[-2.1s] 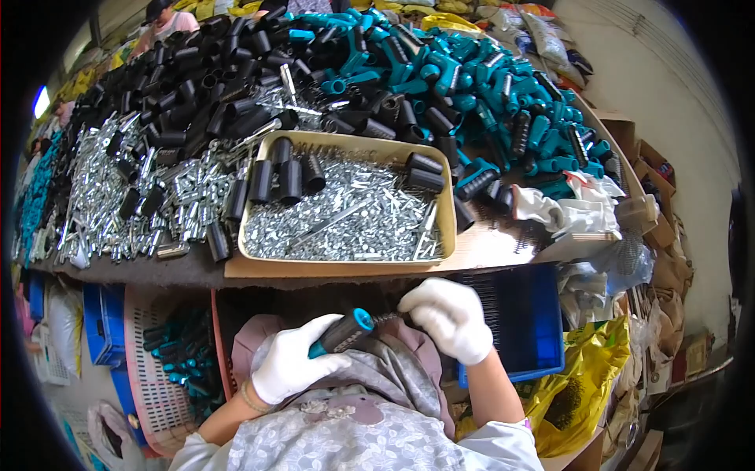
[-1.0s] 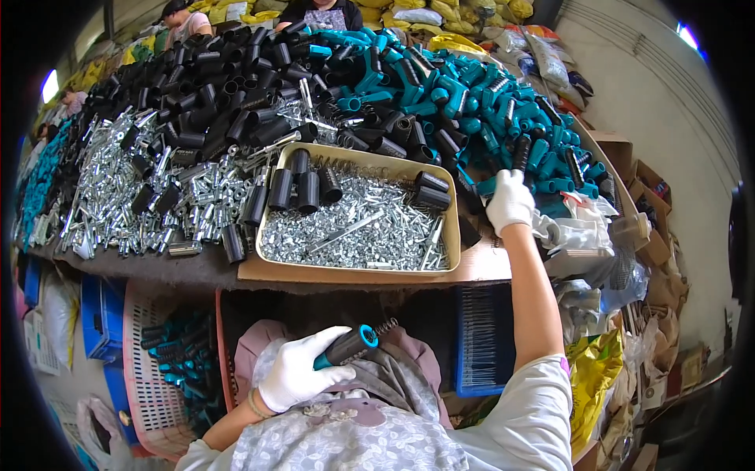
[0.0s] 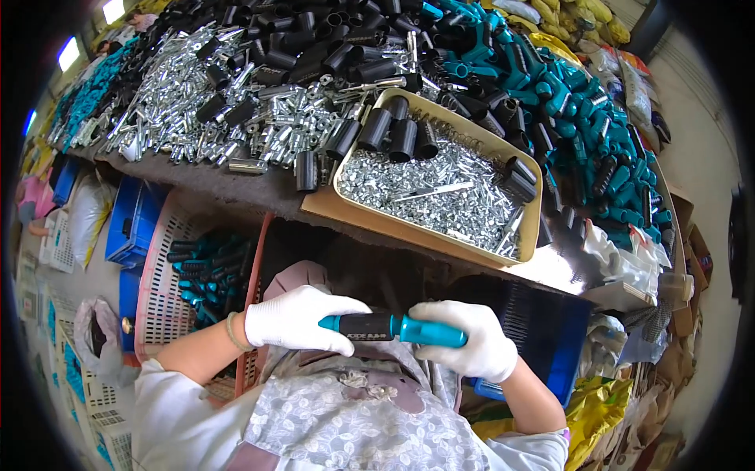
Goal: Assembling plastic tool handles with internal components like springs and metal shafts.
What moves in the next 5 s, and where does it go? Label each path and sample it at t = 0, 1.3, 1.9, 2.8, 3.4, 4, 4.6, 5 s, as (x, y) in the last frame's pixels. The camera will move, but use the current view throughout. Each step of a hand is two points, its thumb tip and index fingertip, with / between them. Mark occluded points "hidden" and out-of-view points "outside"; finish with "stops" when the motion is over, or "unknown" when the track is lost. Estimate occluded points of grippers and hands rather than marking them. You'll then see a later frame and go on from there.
teal barrel with black sleeve and metal tip: (363, 327) (322, 274) (329, 312) (430, 326) (470, 333) (468, 305) (465, 294) (460, 299)
teal pistol-grip handle: (432, 333) (398, 270) (362, 307) (443, 366) (463, 379) (459, 366) (442, 358) (422, 361)
flat metal tool: (433, 192) (433, 192) (433, 192) (433, 192) (433, 192) (446, 137) (426, 316) (424, 325)
left hand: (352, 350)/(367, 309) (326, 309)/(325, 291) (330, 322)/(331, 308) (437, 290)/(451, 278) (437, 158)/(434, 156) (436, 153)/(429, 143) (407, 318)/(405, 315) (409, 324)/(403, 326)
right hand: (424, 348)/(414, 309) (444, 311)/(427, 279) (400, 335)/(385, 307) (435, 311)/(400, 316) (480, 345)/(444, 333) (481, 323)/(444, 295) (466, 326)/(443, 278) (416, 334)/(439, 289)

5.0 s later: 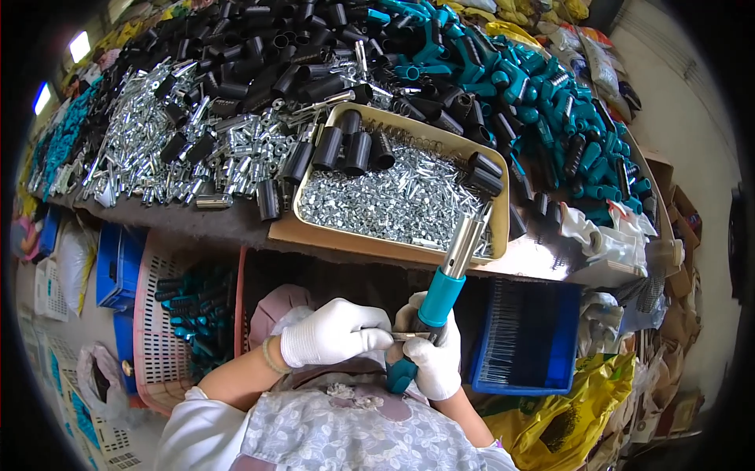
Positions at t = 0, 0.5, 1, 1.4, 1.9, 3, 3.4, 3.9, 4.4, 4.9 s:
teal barrel with black sleeve and metal tip: (436, 306) (472, 299) (455, 302) (441, 319) (373, 330) (368, 344) (368, 345) (367, 344) (371, 343) (389, 321)
teal pistol-grip handle: (401, 374) (405, 359) (388, 364) (395, 365) hidden (445, 341) (448, 344) (453, 342) (456, 343) (343, 326)
flat metal tool: (405, 336) (424, 307) (420, 213) (403, 209) stops
short metal nozzle: hidden hidden hidden (199, 189) (196, 194) (324, 327) (311, 324) (307, 321) (312, 320) (477, 268)
left hand: (389, 337)/(384, 339) (407, 313)/(408, 322) (397, 203)/(398, 186) (193, 200)/(194, 186) (197, 197)/(198, 183) (315, 338)/(323, 327) (312, 338)/(324, 329) (309, 331)/(315, 314) (314, 332)/(324, 323) (327, 350)/(334, 288)
right hand: (397, 346)/(415, 298) (427, 318)/(436, 293) (448, 313)/(428, 292) (430, 322)/(423, 306) (359, 346)/(358, 306) (347, 354)/(348, 323) (347, 354)/(349, 327) (349, 353)/(353, 328) (352, 351)/(355, 326) (435, 313)/(403, 288)

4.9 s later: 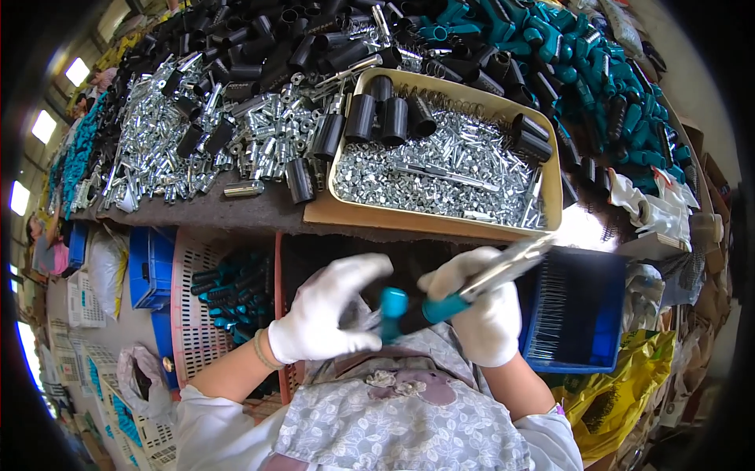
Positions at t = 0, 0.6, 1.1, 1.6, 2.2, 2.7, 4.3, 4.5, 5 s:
teal pistol-grip handle: (390, 316) (387, 302) (392, 308) (396, 289) (374, 284) (350, 279) hidden hidden hidden
left hand: (373, 340)/(378, 273) (382, 325)/(388, 290) (393, 322)/(393, 294) (402, 304)/(395, 280) (399, 298)/(392, 292) (352, 301)/(344, 267) (284, 213)/(286, 195) (298, 123)/(299, 113) (320, 101)/(321, 97)
right hand: (494, 299)/(456, 271) (406, 248)/(399, 248) (399, 256)/(394, 253) (386, 250)/(385, 242) (389, 271)/(389, 262) (430, 247)/(418, 248) (477, 180)/(460, 178) (450, 128)/(439, 120) (450, 53)/(445, 54)

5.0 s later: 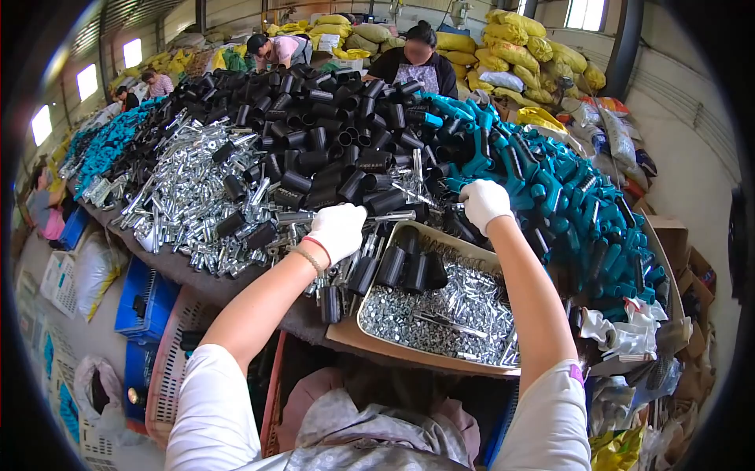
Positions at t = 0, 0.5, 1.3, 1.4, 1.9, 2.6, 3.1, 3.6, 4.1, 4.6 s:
metal piston shaft: hidden (300, 262) (343, 356) (341, 357) (359, 358) (364, 367) (368, 379) (377, 388) (380, 361) (369, 313)
teal plastic tube: hidden hidden hidden hidden hidden hidden (469, 241) (498, 247) (421, 333) (403, 312)
slotted metal sleeve: hidden hidden hidden hidden hidden hidden hidden (544, 262) (484, 353) (457, 374)
left hand: (353, 227)/(353, 222) (289, 268)/(304, 251) (339, 359)/(353, 347) (340, 360)/(353, 349) (358, 363)/(368, 352) (359, 372)/(370, 357) (366, 387)/(376, 370) (377, 396)/(386, 378) (401, 335)/(398, 335) (383, 297)/(384, 293)
right hand: (467, 202)/(463, 201) (453, 189)/(447, 189) (465, 211)/(467, 210) (483, 218)/(482, 217) (489, 214)/(486, 213) (461, 224)/(466, 220) (472, 263)/(468, 248) (524, 269)/(537, 248) (462, 357)/(469, 339) (471, 383)/(460, 376)

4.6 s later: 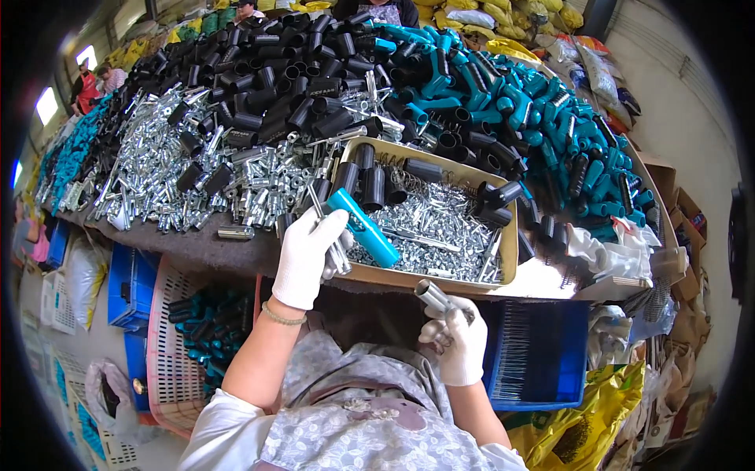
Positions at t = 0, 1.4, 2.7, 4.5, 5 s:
metal piston shaft: (329, 235) (336, 322) (382, 355) (336, 360) (330, 361)
slotted metal sleeve: (436, 298) (370, 344) (402, 352) (367, 352) (386, 382)
thin metal pin rod: hidden hidden hidden (398, 315) (370, 324)
left hand: (341, 215)/(344, 213) (349, 339)/(349, 304) (382, 362)/(387, 345) (355, 369)/(355, 349) (384, 397)/(394, 369)
right hand: (452, 307)/(440, 301) (361, 376)/(364, 319) (512, 348)/(512, 343) (422, 325)/(421, 325) (399, 335)/(395, 332)

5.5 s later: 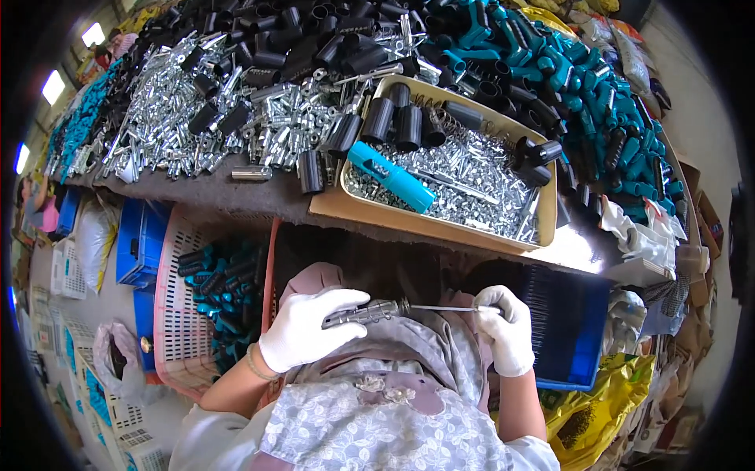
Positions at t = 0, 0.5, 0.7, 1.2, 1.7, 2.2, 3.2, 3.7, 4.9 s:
metal piston shaft: (339, 319) (350, 339) (351, 335) (356, 336) (355, 337) (362, 329) (324, 303) (326, 303) hidden
teal plastic tube: (390, 177) (390, 177) (390, 177) (390, 177) (390, 177) (390, 177) (413, 159) (403, 343) (381, 344)
slotted metal sleeve: (375, 312) (393, 338) (393, 334) (399, 335) (394, 338) (395, 321) (364, 285) (368, 285) hidden
thin metal pin rod: (448, 309) (444, 327) (447, 325) (440, 331) (425, 332) hidden hidden hidden hidden
wide coil spring: (403, 307) (418, 336) (421, 332) (420, 334) hidden hidden (388, 269) (393, 272) hidden
left hand: (364, 332)/(361, 299) (372, 356)/(380, 330) (372, 352)/(379, 325) (377, 348)/(385, 325) (376, 353)/(382, 331) (387, 335)/(390, 306) (351, 310)/(344, 282) (353, 310)/(347, 280) (392, 362)/(398, 316)
right hand: (483, 310)/(482, 307) (437, 338)/(439, 321) (440, 336)/(442, 319) (427, 345)/(435, 328) (411, 341)/(420, 323) (435, 303)/(407, 296) (424, 182)/(439, 156) (392, 370)/(389, 319) (393, 338)/(381, 311)

